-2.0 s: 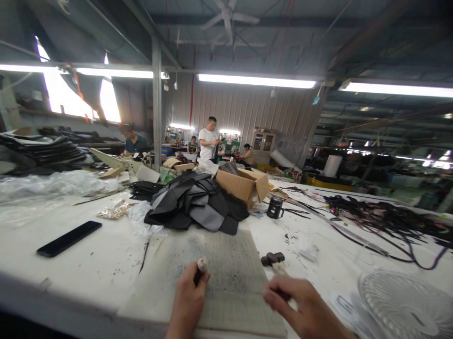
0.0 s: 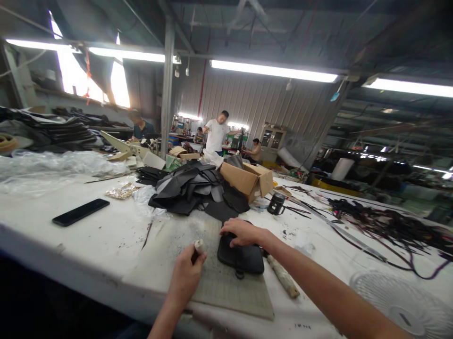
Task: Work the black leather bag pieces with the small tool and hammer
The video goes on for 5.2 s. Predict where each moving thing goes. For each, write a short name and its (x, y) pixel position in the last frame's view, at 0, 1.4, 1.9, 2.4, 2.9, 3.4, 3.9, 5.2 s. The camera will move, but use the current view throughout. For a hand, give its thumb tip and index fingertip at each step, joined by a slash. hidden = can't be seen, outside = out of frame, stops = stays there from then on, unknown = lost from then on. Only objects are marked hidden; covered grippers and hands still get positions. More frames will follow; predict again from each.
small punch tool with white wrapped top: (198, 250) (197, 252) (195, 250) (198, 252) (197, 243) (224, 241) (224, 242) (230, 247)
hammer with wrapped handle: (280, 274) (280, 274) (280, 274) (280, 274) (280, 274) (280, 274) (280, 274) (274, 261)
black leather bag piece with strap and ring: (241, 252) (289, 229) (247, 316) (243, 310) (234, 300) (238, 301) (238, 300) (244, 307)
left hand: (203, 254)/(201, 259) (201, 257)/(198, 262) (201, 256)/(198, 261) (203, 255)/(200, 261) (208, 248)/(205, 244) (233, 247)/(230, 248) (233, 247)/(231, 250) (233, 254)/(233, 258)
right hand: (231, 248)/(218, 239) (313, 218)/(323, 220) (261, 274)/(261, 273) (247, 263)/(250, 257) (229, 298)/(228, 268) (230, 298)/(229, 267) (231, 297)/(230, 267) (276, 268)/(280, 267)

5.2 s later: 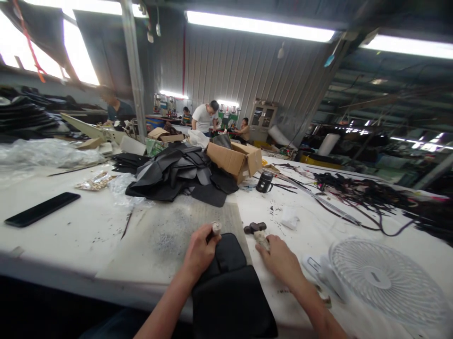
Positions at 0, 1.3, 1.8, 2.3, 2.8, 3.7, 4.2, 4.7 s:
small punch tool with white wrapped top: (214, 231) (215, 232) (215, 231) (216, 232) (193, 222) (196, 223) stops
hammer with wrapped handle: (260, 238) (250, 217) (262, 236) (259, 241) stops
black leather bag piece with strap and ring: (228, 284) (228, 284) (228, 284) (224, 281) (219, 278) (216, 293) hidden hidden
left hand: (218, 237)/(218, 240) (218, 238)/(215, 246) (220, 236)/(218, 240) (220, 234)/(220, 239) (207, 224)/(206, 223) (206, 227)/(203, 227) stops
right hand: (262, 244)/(267, 243) (247, 226)/(249, 208) (260, 244)/(254, 232) unknown

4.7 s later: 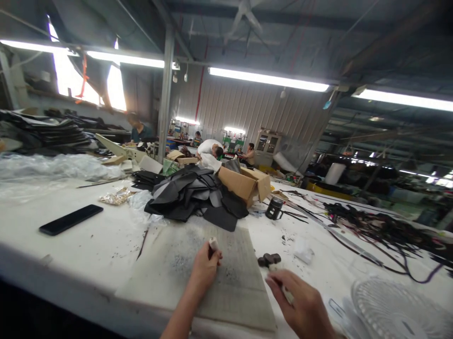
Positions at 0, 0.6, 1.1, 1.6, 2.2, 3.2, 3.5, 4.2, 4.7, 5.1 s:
black leather bag piece with strap and ring: (235, 205) (235, 205) (234, 203) (233, 203) (252, 176) outside outside (267, 335) (246, 326) (245, 317)
right hand: (262, 266)/(259, 265) (235, 218)/(239, 214) (235, 219)/(238, 215) (235, 218)/(237, 215) (270, 175)/(271, 176) (354, 313)/(358, 308) outside unknown

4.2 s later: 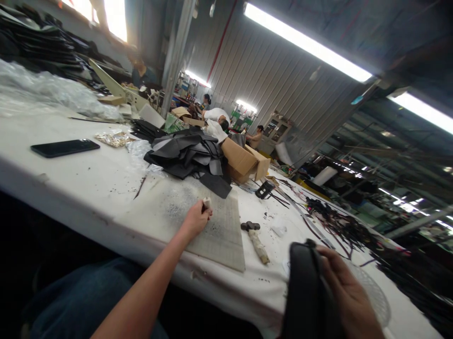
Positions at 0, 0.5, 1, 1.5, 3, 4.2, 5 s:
small punch tool with white wrapped top: (206, 204) (205, 204) (202, 200) (204, 201) (219, 203) (221, 210) (226, 217)
black leather bag piece with strap and ring: (240, 270) (221, 263) (222, 258) (222, 260) (221, 262) (220, 262) (220, 266)
left hand: (210, 210)/(209, 211) (210, 209)/(209, 210) (207, 205)/(207, 208) (208, 206)/(207, 207) (226, 210)/(222, 210) (227, 217)/(223, 220) (228, 221)/(226, 225)

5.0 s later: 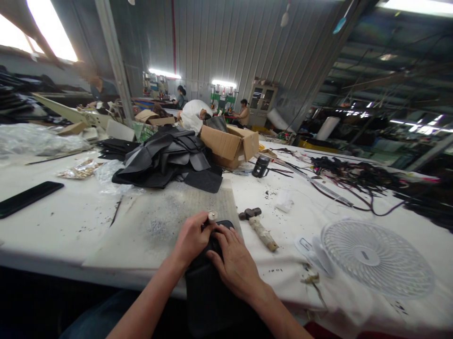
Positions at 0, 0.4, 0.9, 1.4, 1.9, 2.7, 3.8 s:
small punch tool with white wrapped top: (210, 219) (211, 218) (211, 220) (210, 220) (208, 220) (210, 221) (175, 220)
hammer with wrapped handle: (259, 230) (259, 230) (253, 220) (226, 218) (224, 217) (254, 230) (254, 230)
black leather bag piece with strap and ring: (215, 278) (217, 279) (224, 272) (224, 272) (224, 272) (215, 273) (223, 268)
left hand: (214, 223)/(213, 228) (213, 223)/(214, 226) (213, 226)/(213, 229) (213, 227)/(212, 232) (211, 226)/(210, 232) (214, 226)/(212, 232) (184, 225)/(185, 224)
right hand: (210, 252)/(211, 235) (213, 247)/(213, 234) (254, 218)/(256, 225) (228, 220)/(225, 208) (236, 217)/(236, 194) (225, 246)/(217, 234) (212, 242)/(211, 222)

